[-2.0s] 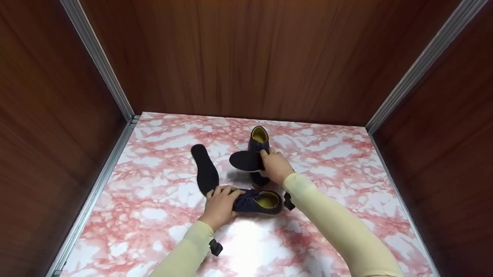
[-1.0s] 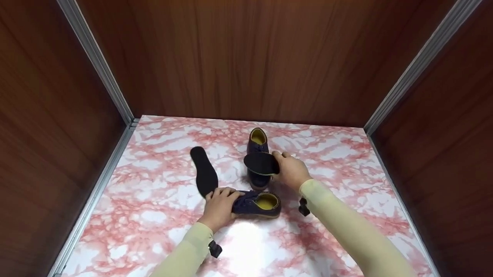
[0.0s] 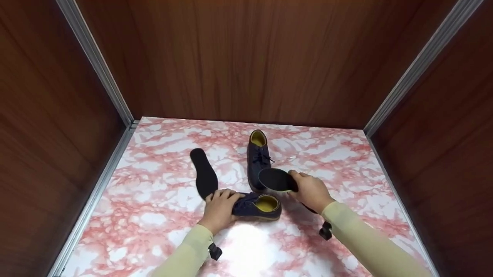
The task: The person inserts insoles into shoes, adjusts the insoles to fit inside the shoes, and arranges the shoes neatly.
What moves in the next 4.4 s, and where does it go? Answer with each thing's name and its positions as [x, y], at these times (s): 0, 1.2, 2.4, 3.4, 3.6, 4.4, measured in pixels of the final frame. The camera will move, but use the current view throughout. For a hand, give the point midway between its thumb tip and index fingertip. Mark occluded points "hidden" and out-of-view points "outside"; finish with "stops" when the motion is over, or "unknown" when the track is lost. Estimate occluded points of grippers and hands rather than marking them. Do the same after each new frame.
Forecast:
black insole with green edge: [291, 185] [299, 196] [303, 201] [305, 203] stops
left hand: [246, 203] [245, 203] [262, 195] [261, 199] stops
right hand: [292, 181] [298, 190] [301, 197] [302, 199] [302, 199] [306, 198]

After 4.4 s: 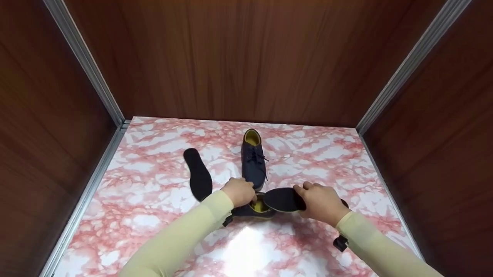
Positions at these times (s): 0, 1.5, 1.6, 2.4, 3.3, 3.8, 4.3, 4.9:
black insole with green edge: [303, 202] [302, 201] [302, 201] [298, 198] [292, 199] [288, 199] [287, 199] [284, 200]
left hand: [256, 200] [246, 207] stops
right hand: [301, 197] [298, 198] [298, 198] [292, 194] [286, 194] [283, 193] [281, 195] [279, 196]

